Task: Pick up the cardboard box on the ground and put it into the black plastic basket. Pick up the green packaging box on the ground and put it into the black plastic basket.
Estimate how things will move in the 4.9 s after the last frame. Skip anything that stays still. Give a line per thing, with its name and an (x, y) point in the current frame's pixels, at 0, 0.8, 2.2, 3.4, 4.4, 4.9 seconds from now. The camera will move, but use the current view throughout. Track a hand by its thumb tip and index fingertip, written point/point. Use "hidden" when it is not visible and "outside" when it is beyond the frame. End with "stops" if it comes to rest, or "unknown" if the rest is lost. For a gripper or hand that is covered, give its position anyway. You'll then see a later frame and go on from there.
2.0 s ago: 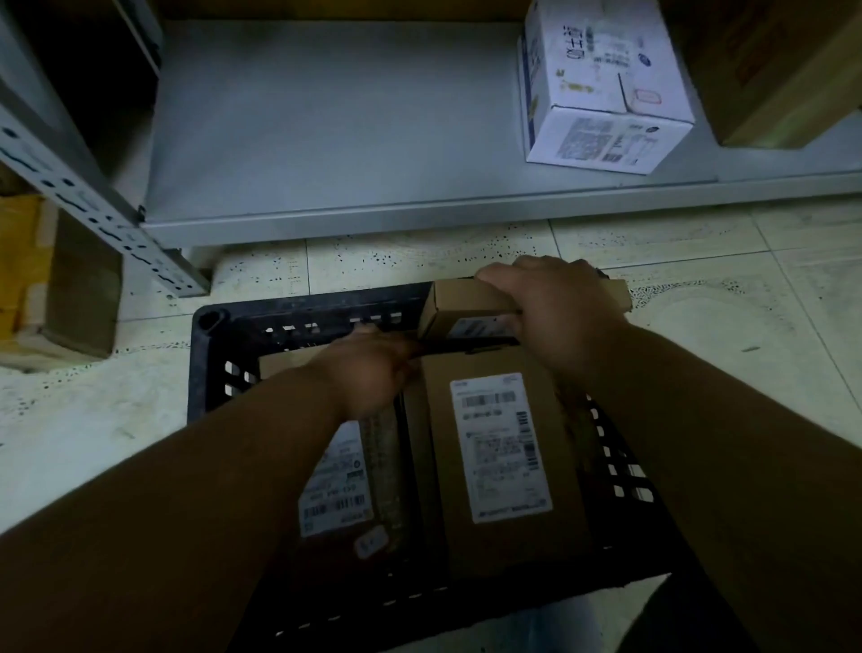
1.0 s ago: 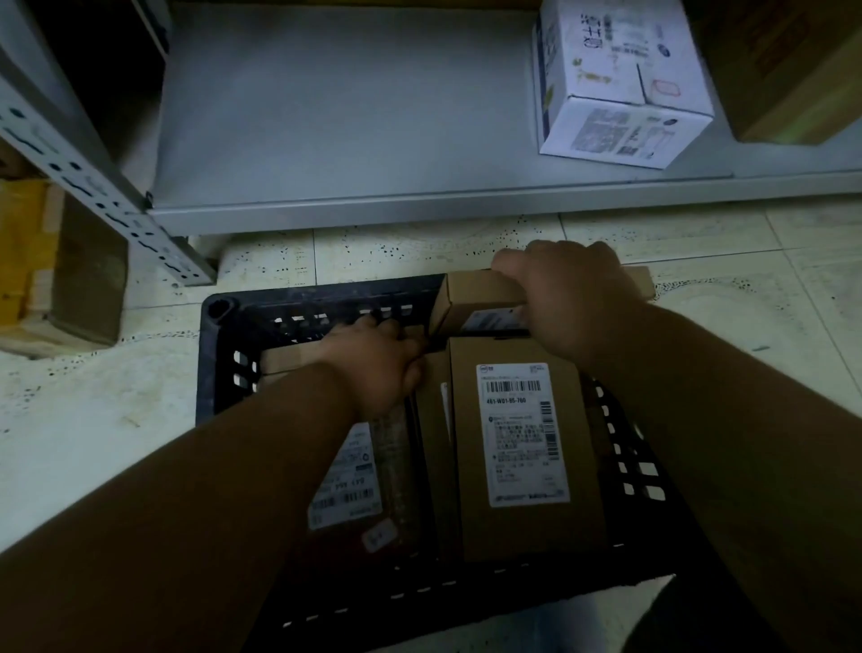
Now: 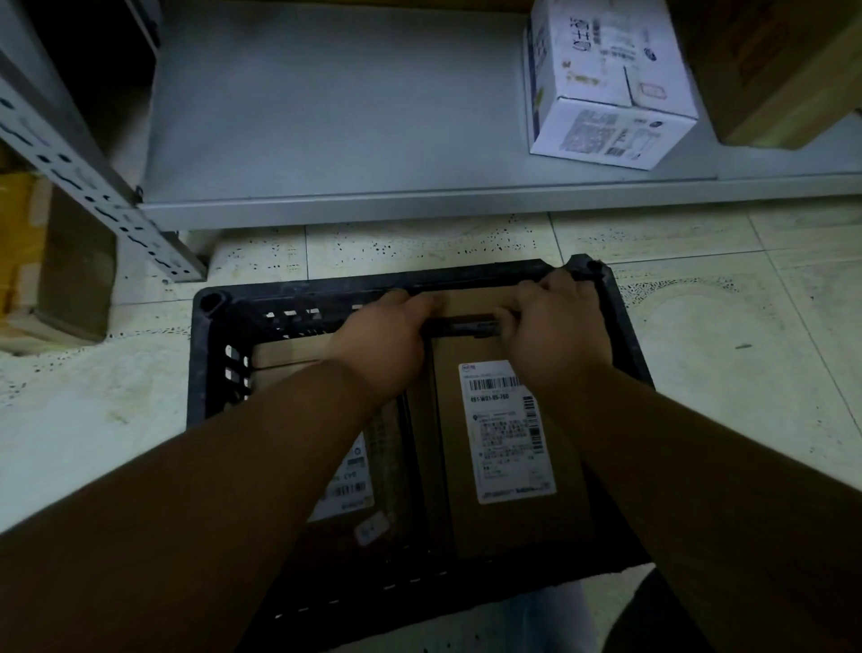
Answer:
flat brown cardboard box: (498, 307) (496, 328) (489, 328) (500, 329) (500, 329) hidden
brown cardboard box with white barcode label: (510, 440) (510, 440) (510, 440) (480, 445) hidden hidden
left hand: (417, 324)/(442, 282) (402, 346)/(440, 317) (405, 354)/(427, 338) (411, 370)/(415, 389) unknown
right hand: (503, 306)/(518, 299) (502, 312)/(506, 337) (452, 352)/(482, 323) (451, 357)/(510, 349) unknown

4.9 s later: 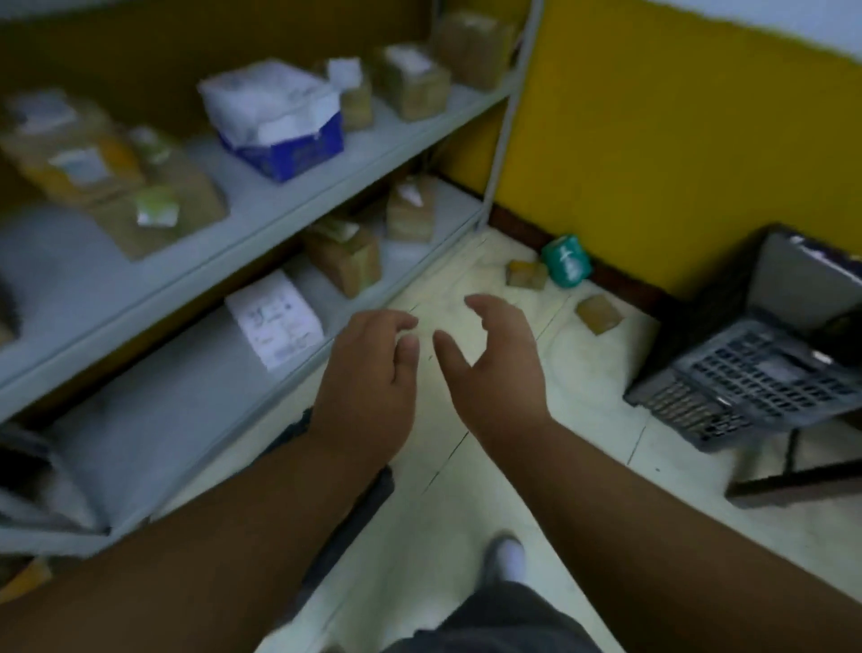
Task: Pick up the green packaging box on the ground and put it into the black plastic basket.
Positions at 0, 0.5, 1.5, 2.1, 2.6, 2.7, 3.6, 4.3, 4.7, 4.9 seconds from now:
green packaging box with airplane print: (567, 260) (567, 260) (567, 260) (567, 260) (564, 264) (567, 254) (533, 95) (404, 227) (311, 324) (218, 427)
left hand: (408, 333)/(414, 323) (694, 203)/(690, 206) (624, 106)/(626, 112) (574, 235)/(565, 228) (570, 249)/(554, 237) (571, 235)/(558, 225) (553, 34)/(547, 18) (400, 183)/(321, 191) (299, 301)/(227, 304) (217, 420)/(115, 418)
right hand: (437, 331)/(466, 296) (712, 230)/(746, 207) (640, 116)/(665, 112) (575, 230)/(585, 232) (571, 256)/(586, 260) (582, 243)/(603, 248) (566, 24)/(547, 52) (380, 160)/(382, 183) (283, 256)/(298, 271) (193, 359)/(211, 379)

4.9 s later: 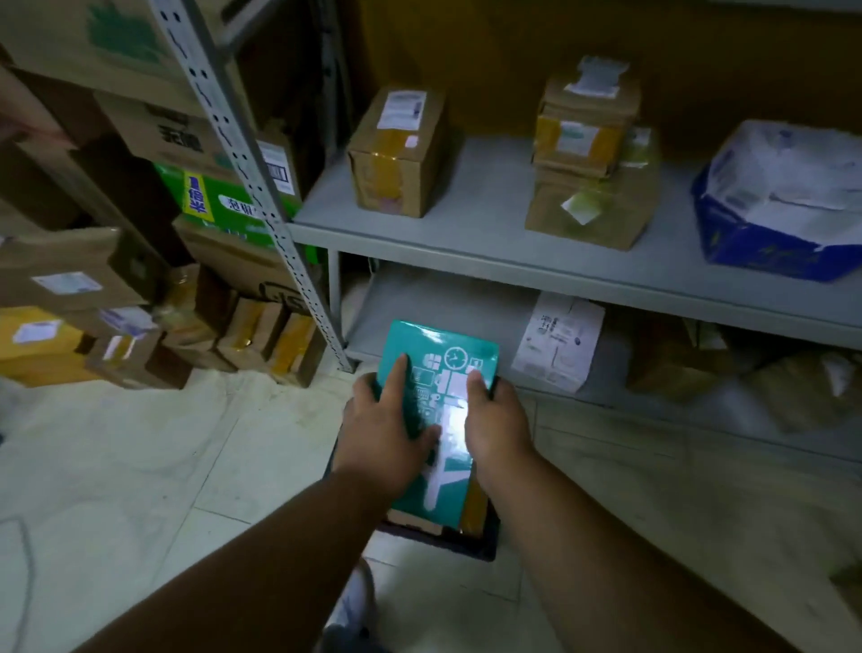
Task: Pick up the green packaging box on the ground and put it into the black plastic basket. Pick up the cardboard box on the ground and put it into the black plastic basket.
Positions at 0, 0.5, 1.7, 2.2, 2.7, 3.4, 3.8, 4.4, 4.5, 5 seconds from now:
green packaging box with airplane print: (434, 420) (366, 437) (358, 459) (367, 483) stops
left hand: (438, 421)/(395, 347) (370, 451)/(349, 403) (371, 480)/(371, 439) (402, 408)/(412, 365) (548, 512)/(597, 451) outside outside outside outside outside
right hand: (477, 360)/(470, 380) (393, 418)/(400, 425) (372, 466)/(377, 452) (399, 386)/(417, 348) (618, 517)/(710, 485) unknown

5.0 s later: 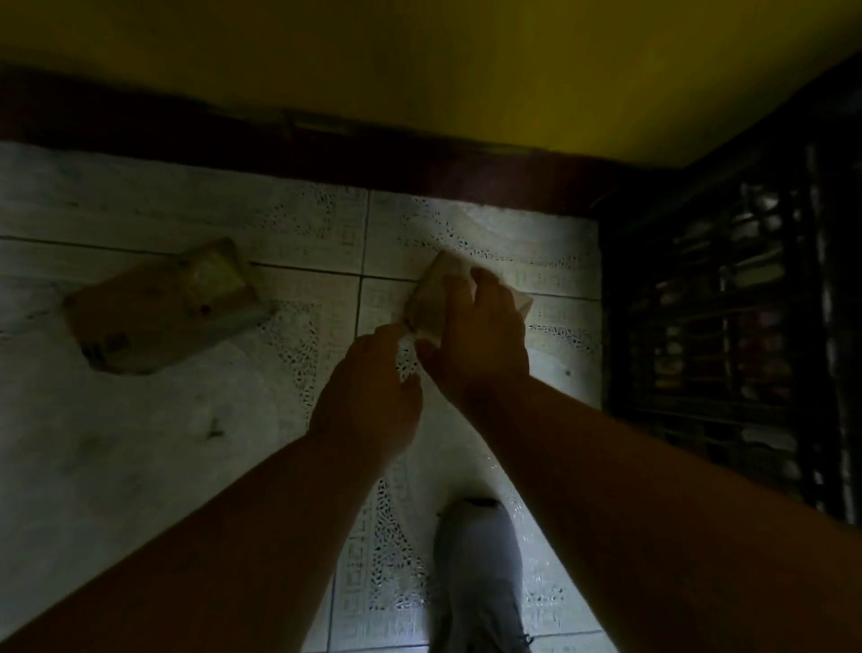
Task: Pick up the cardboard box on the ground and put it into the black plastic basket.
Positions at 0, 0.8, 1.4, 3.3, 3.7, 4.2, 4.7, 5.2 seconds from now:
small cardboard box with yellow tape and blue-white label: (461, 299) (31, 105) hidden hidden hidden outside outside hidden

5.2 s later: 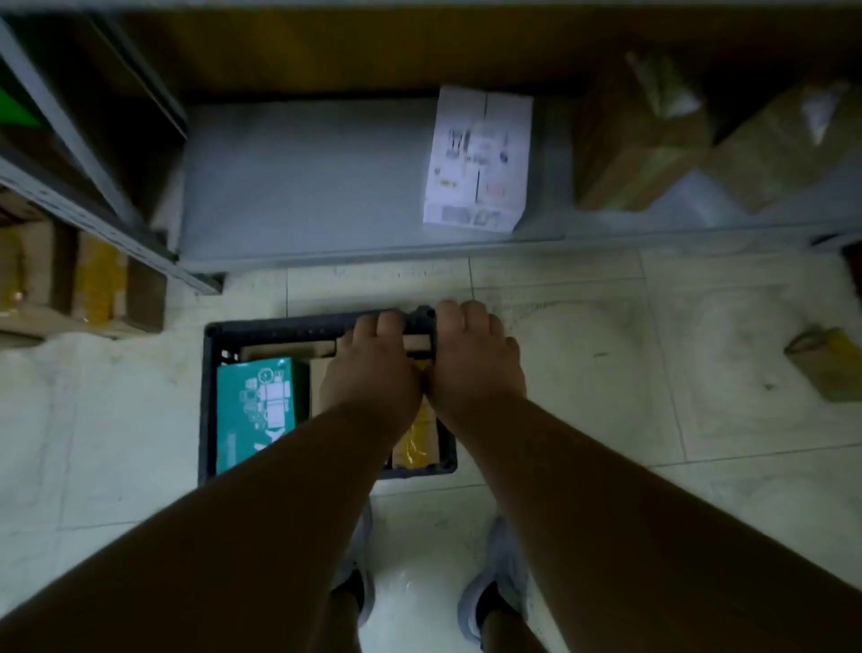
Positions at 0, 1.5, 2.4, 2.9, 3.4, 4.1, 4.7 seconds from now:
narrow cardboard box with red edge: (827, 364) (827, 364) (827, 364) (838, 351) outside outside hidden

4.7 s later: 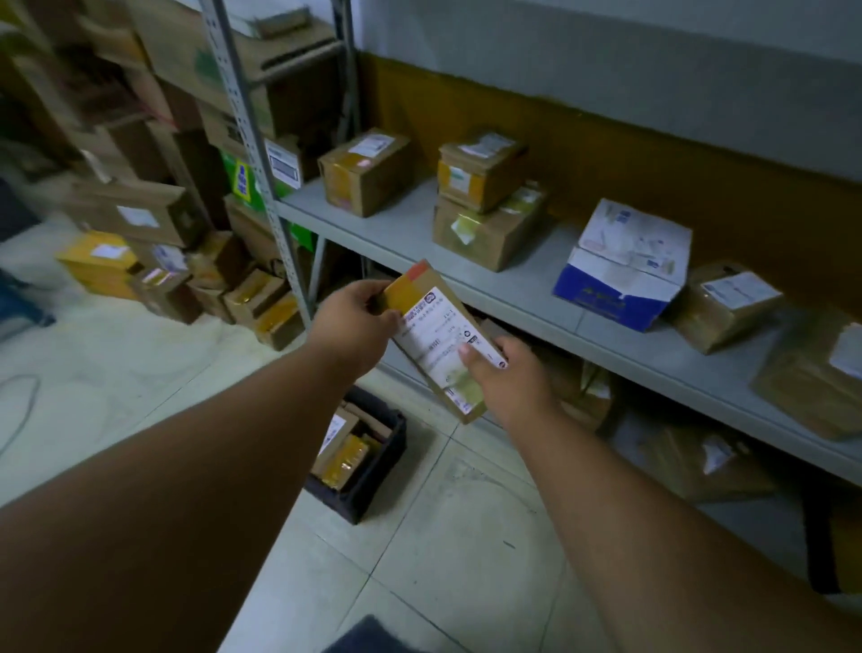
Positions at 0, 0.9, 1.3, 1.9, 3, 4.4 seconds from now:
narrow cardboard box with red edge: (442, 341) (360, 290) (350, 326) (371, 397) (376, 432) (356, 386)
left hand: (399, 308)/(392, 278) (329, 268)/(324, 250) (322, 303)/(316, 301) (352, 380)/(354, 377) (351, 425)/(363, 421) (326, 379)/(327, 379)
right hand: (460, 343)/(472, 353) (363, 287)/(392, 292) (360, 323)/(380, 327) (370, 411)/(388, 414) (358, 437)/(378, 437) (361, 384)/(373, 393)

